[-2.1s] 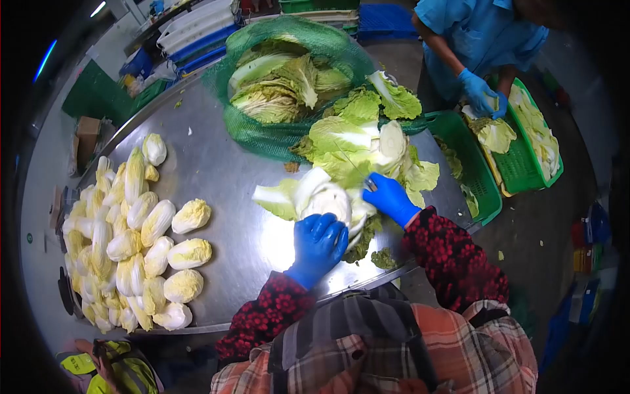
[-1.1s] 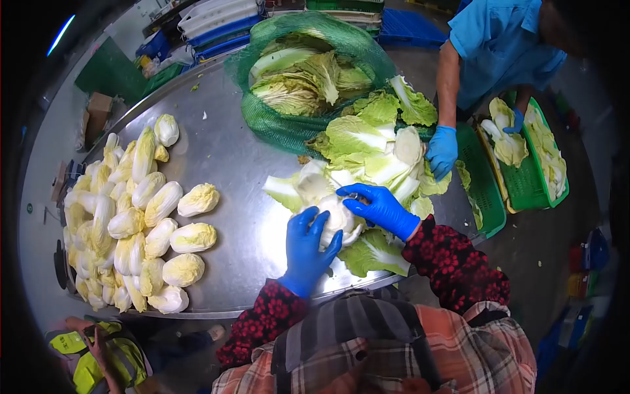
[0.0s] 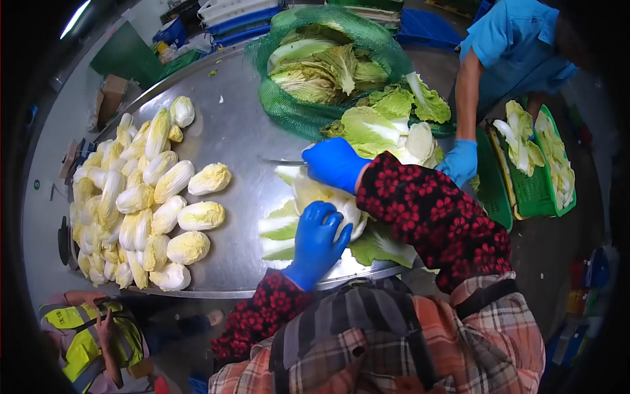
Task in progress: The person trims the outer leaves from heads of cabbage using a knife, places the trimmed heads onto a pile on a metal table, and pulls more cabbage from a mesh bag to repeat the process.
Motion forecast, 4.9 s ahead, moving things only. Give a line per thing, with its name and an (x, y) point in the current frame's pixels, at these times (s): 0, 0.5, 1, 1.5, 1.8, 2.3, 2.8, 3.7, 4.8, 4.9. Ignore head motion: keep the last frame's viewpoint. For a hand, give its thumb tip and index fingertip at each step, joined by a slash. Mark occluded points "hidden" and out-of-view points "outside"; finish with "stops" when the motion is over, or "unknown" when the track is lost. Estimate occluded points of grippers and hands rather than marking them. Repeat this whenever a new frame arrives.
knife with wooden handle: (287, 163) (410, 142) (382, 194) (409, 187) (381, 148) (369, 131) (348, 156) (262, 149) (293, 197) hidden
napa cabbage head: (330, 209) (328, 207) (329, 199) (303, 197) (319, 181) (329, 195) (315, 179) (229, 183) hidden hidden
left hand: (348, 229)/(340, 220) (346, 216)/(331, 194) (311, 164)/(314, 167) (294, 213)/(272, 179) (312, 220)/(286, 172) (290, 202)/(319, 199) (285, 198)/(312, 188) (211, 204)/(218, 184) (175, 180)/(184, 174) (219, 180)/(222, 174)
right hand: (311, 169)/(314, 164) (400, 164)/(400, 162) (366, 228)/(376, 222) (390, 230)/(399, 222) (371, 185)/(371, 147) (359, 159)/(357, 147) (330, 181)/(336, 175) (252, 182)/(251, 169) (293, 205)/(290, 193) (278, 265)/(276, 262)

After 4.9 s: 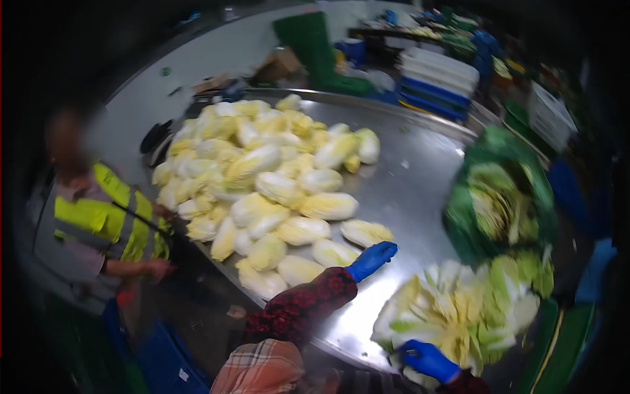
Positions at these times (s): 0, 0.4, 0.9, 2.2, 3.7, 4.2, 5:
knife with wooden handle: hidden hidden hidden (480, 353) (541, 329) (538, 331) (534, 335)
napa cabbage head: (494, 212) (494, 212) (494, 212) (497, 236) (537, 295) (554, 335) (477, 344)
bunch of loose cabbage leaves: (458, 313) (464, 321) (519, 316) (520, 359) (520, 359) (520, 359) hidden
left hand: (392, 251)/(392, 244) (463, 336)/(459, 306) (546, 333)/(537, 331) (494, 221)/(492, 231) (533, 270)/(529, 270) (553, 336)/(553, 313) (457, 344)/(458, 321)
right hand: (403, 357)/(400, 352) (405, 366)/(405, 364) (506, 357)/(506, 353) (480, 368)/(480, 369) (552, 307)/(542, 320) (567, 341)/(560, 337) (547, 312)/(540, 323)

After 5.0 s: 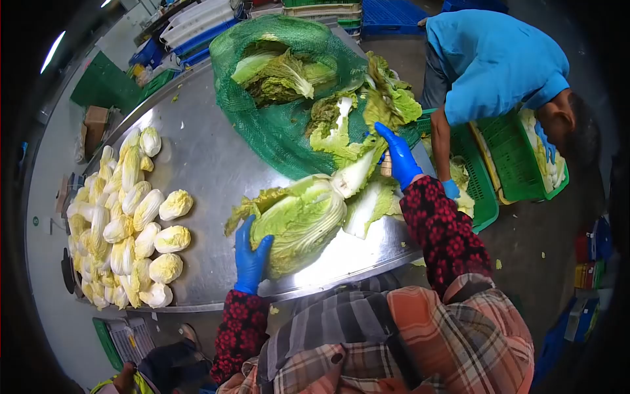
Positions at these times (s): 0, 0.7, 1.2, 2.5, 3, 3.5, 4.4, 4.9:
knife with wooden handle: (386, 163) (362, 210) (339, 204) hidden (338, 188) (394, 155) (324, 109) (296, 119)
napa cabbage head: (297, 223) (298, 204) (291, 197) (281, 203) (295, 206) (341, 194) (255, 121) (254, 123)
left hand: (270, 239)/(251, 219) (298, 216)/(274, 182) (295, 213)/(271, 179) (257, 193)/(250, 180) (273, 231)/(253, 209) (322, 205)/(322, 194) (265, 121)/(245, 108) (262, 138)/(248, 106)
right hand: (377, 129)/(382, 145) (357, 215)/(360, 206) (338, 210)/(343, 203) (319, 194)/(320, 186) (334, 190)/(330, 179) (384, 165)/(387, 171) (318, 114)/(319, 123) (291, 128)/(291, 135)

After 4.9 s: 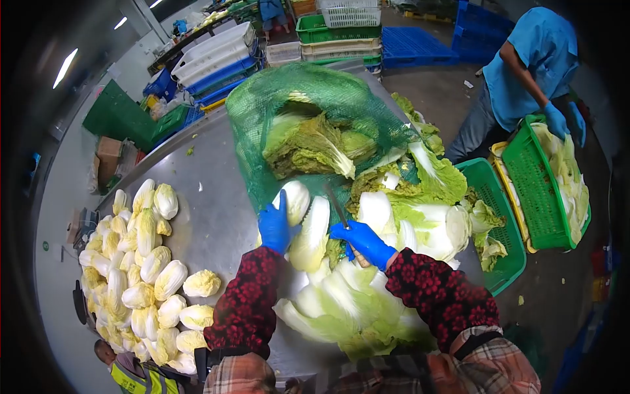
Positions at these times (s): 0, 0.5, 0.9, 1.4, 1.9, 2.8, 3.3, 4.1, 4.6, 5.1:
knife with wooden handle: (341, 214) (338, 254) (393, 296) (417, 302) (332, 350) (272, 323) (233, 325) (271, 360) (348, 351) (401, 312)
napa cabbage head: (287, 207) (282, 273) (313, 342) (270, 355) (294, 363) (171, 346) (95, 292) hidden hidden hidden
bunch of loose cabbage leaves: (374, 276) (374, 276) (374, 276) (374, 276) (374, 276) (374, 276) (374, 276) (374, 276) (409, 266) (465, 221)
left hand: (297, 224)/(279, 188) (268, 289)/(260, 252) (320, 363)/(268, 323) (242, 375)/(243, 335) (254, 392)/(253, 338) (149, 341)/(156, 328) (82, 303)/(90, 292) (187, 295)/(174, 274) (393, 302)/(381, 266) (459, 219)/(460, 199)
right hand: (336, 228)/(335, 231) (339, 285)/(337, 253) (360, 337)/(364, 317) (393, 332)/(397, 309) (331, 383)/(325, 351) (275, 346)/(279, 333) (236, 342)/(244, 337) (276, 372)/(276, 365) (346, 356)/(345, 351) (460, 271)/(457, 265)

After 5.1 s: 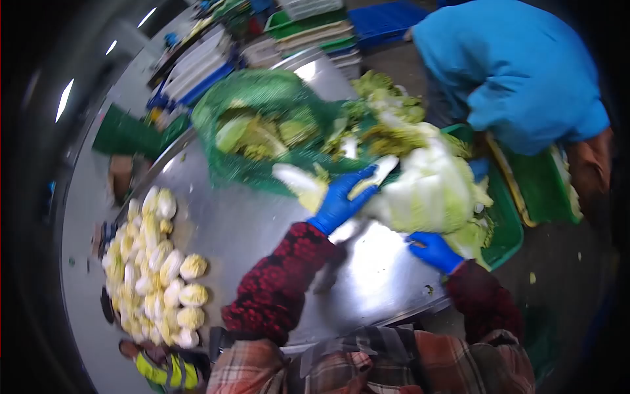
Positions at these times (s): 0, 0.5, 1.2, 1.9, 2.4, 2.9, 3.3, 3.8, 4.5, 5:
knife with wooden handle: (347, 288) (396, 245) (402, 234) (202, 196) (214, 204) (223, 199) (192, 208) (327, 255) (360, 211) (381, 180)
napa cabbage head: hidden hidden hidden (206, 249) (206, 249) (206, 249) (206, 249) (234, 232) (255, 221) (260, 191)
green mesh bag: (268, 130) (276, 129) (278, 169) (266, 208) (281, 208) (278, 209) (270, 217) (296, 210) (293, 188) (294, 165)
bunch of loose cabbage leaves: (428, 192) (449, 203) (449, 203) hidden hidden hidden hidden hidden hidden hidden
left hand: (372, 190)/(371, 169) (215, 140)/(187, 143) (268, 223)/(277, 229) (223, 308)/(224, 314) (188, 298)/(180, 289) (192, 237)/(199, 243) (164, 275)/(170, 275) (232, 281)/(236, 274) (262, 271)/(270, 261) (235, 253)/(239, 251)
right hand: (410, 247)/(409, 240) (402, 264)/(404, 265) (401, 256)/(402, 258) (217, 206)/(218, 197) (224, 229)/(232, 219) (235, 229)/(241, 216) (204, 218)/(213, 208) (322, 268)/(324, 267) (339, 170)/(328, 170) (373, 195)/(381, 194)

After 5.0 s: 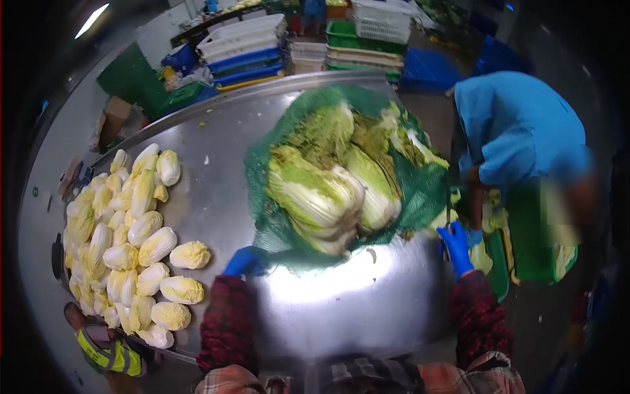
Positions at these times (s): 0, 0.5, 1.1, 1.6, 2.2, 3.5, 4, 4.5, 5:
knife with wooden handle: (448, 219) (337, 153) (440, 255) (456, 246) (446, 298) hidden (436, 286) (450, 277) (464, 267)
napa cabbage head: (313, 193) (313, 190) (355, 262) (426, 316) (408, 289) (413, 288) (399, 291) (409, 298) (419, 295)
green mesh bag: (340, 177) (349, 186) stops
left hand: (261, 254)/(264, 253) (299, 211)/(305, 214) (380, 335)/(359, 306) (439, 343)/(446, 300) (430, 310)/(426, 265) (432, 306)/(425, 270) (409, 315)/(402, 283) (427, 306)/(400, 282) (431, 302)/(433, 299)
right hand: (438, 230)/(442, 230) (337, 178)/(342, 183) (431, 288)/(435, 257) (454, 271)/(457, 264) (446, 302)/(448, 293) (435, 302)/(436, 298) (435, 309)/(430, 288) (469, 288)/(470, 266) (456, 291)/(458, 278)

